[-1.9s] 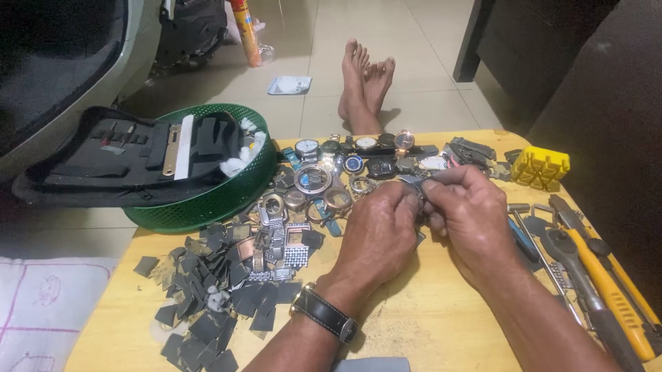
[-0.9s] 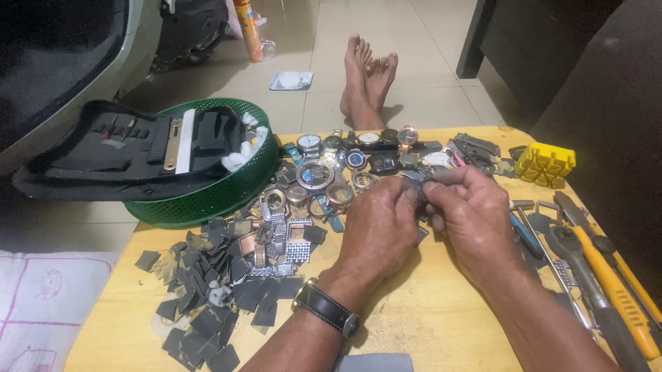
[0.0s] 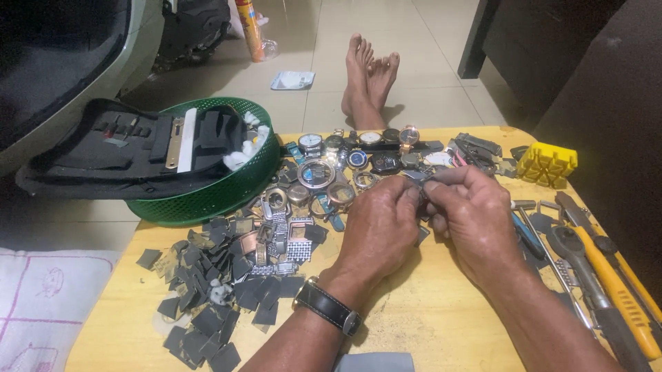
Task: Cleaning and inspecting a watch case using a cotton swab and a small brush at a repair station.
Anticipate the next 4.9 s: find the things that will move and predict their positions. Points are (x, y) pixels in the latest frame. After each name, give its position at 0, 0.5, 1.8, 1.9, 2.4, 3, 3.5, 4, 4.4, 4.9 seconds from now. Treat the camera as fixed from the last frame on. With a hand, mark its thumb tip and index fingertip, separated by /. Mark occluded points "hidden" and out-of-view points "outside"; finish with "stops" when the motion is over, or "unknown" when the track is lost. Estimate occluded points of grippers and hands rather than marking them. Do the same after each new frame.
left hand: (406, 191)/(420, 200) (409, 195)/(423, 202) (402, 185)/(412, 182) (401, 186)/(412, 184) (408, 194)/(420, 189) (410, 199)/(418, 190) (403, 197)/(409, 184) (399, 192)/(405, 171) (397, 191)/(397, 167) (399, 192)/(405, 172)
right hand: (432, 188)/(431, 178) (434, 183)/(435, 173) (429, 181)/(432, 174) (431, 181)/(434, 173) (427, 181)/(428, 178) (435, 182)/(432, 175) (428, 174)/(429, 171) (420, 174)/(422, 182) (421, 176)/(419, 191) (420, 183)/(419, 194)

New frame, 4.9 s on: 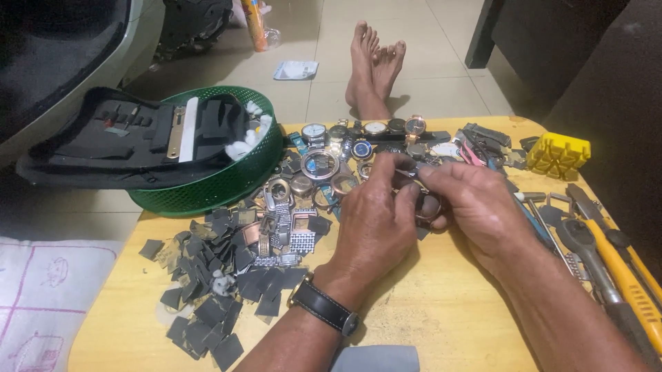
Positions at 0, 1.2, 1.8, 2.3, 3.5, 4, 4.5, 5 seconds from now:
round metal watch case ring: (426, 204) (398, 202) (415, 207) stops
small gray sandpaper piece: (414, 168) (462, 168) hidden hidden hidden hidden hidden hidden
pink tweezers: (470, 153) (470, 153) (470, 153) hidden (275, 132) (305, 146) (358, 157) (450, 144)
white cotton wad: hidden hidden hidden hidden (253, 131) (273, 141) (334, 144) (425, 129)
left hand: (403, 184)/(409, 163) (386, 188)/(389, 185) (385, 183)/(393, 181) (375, 145)/(360, 135) (280, 134)/(277, 138) (270, 146)/(279, 141) (326, 150)/(329, 132) (412, 178)/(413, 152)
right hand: (425, 175)/(424, 186) (477, 185)/(471, 168) (473, 169)/(488, 169) (431, 160)/(429, 168) (290, 142)/(283, 138) (328, 153)/(316, 150) (372, 174)/(371, 166) (464, 166)/(459, 161)

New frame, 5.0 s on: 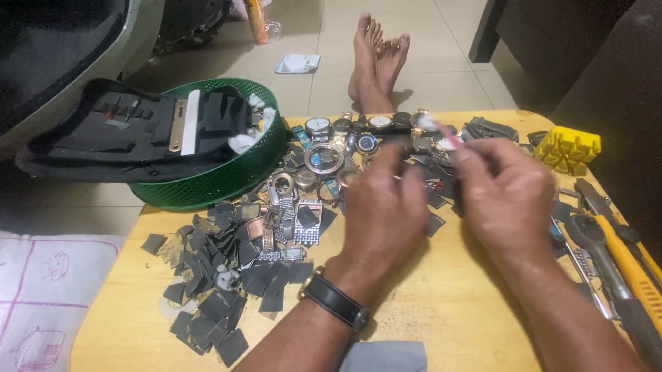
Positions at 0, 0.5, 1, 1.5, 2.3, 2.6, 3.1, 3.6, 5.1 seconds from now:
pink tweezers: (450, 137) (524, 122) (551, 113) (550, 109) (508, 129) (505, 131) (504, 130) (428, 165) (421, 168)
white cotton wad: (425, 122) (507, 101) (536, 88) (531, 83) (486, 111) (481, 116) (481, 116) (403, 156) (395, 154)
left hand: (411, 172)/(413, 145) (515, 215)/(506, 217) (581, 298)/(564, 284) (602, 343)/(584, 318) (584, 320)/(566, 317) (576, 318)/(552, 317) (524, 267)/(507, 261) (400, 164)/(398, 151) (387, 154)/(388, 144)
right hand: (465, 160)/(459, 155) (533, 143)/(533, 139) (561, 131)/(551, 125) (561, 126)/(551, 123) (524, 144)/(514, 143) (520, 147)/(512, 146) (520, 146)/(510, 147) (453, 176)/(449, 174) (438, 186)/(433, 175)

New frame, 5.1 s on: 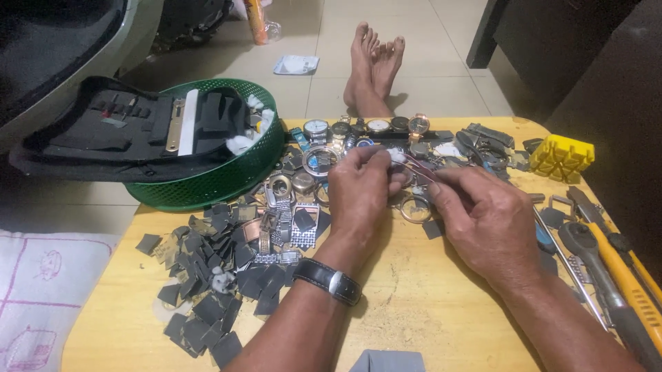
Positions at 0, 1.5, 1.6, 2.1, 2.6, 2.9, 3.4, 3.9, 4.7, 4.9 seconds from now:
left hand: (387, 155)/(389, 146) (399, 168)/(379, 146) (400, 166)/(381, 146) (396, 161)/(380, 137) (381, 154)/(387, 144) (381, 148)/(385, 144) (383, 145)/(392, 147) (397, 168)/(391, 141) (385, 157)/(390, 142) (392, 158)/(401, 145)

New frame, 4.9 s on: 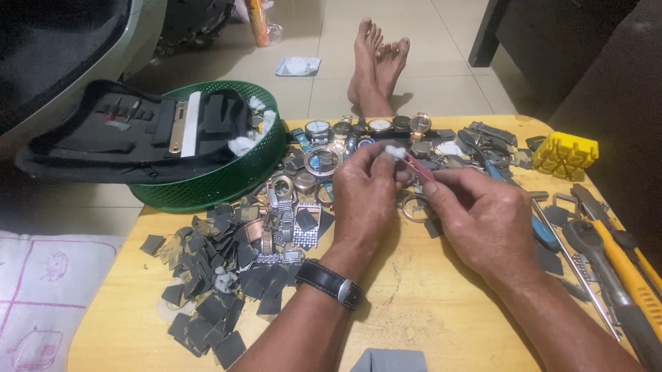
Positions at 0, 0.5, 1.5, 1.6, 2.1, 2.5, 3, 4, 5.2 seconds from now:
left hand: (393, 158)/(402, 145) (395, 155)/(401, 140) (399, 160)/(395, 139) (404, 162)/(396, 138) (395, 161)/(404, 144) (393, 161)/(400, 145) (400, 173)/(385, 144) (397, 174)/(384, 143) (397, 159)/(405, 146)

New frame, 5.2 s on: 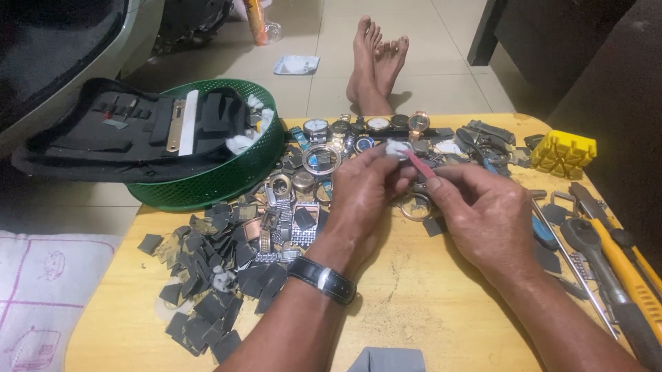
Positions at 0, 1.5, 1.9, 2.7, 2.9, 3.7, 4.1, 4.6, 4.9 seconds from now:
small round watch crystal: (400, 152) (393, 160) hidden hidden hidden (388, 156) (390, 156) (384, 155) (381, 154)
left hand: (397, 158)/(405, 144) (378, 153)/(385, 138) (384, 154)/(382, 136) (386, 152)/(385, 137) (380, 153)/(386, 137) (387, 160)/(378, 133) (383, 156)/(383, 136) (375, 146)/(374, 138) (376, 147)/(368, 130)

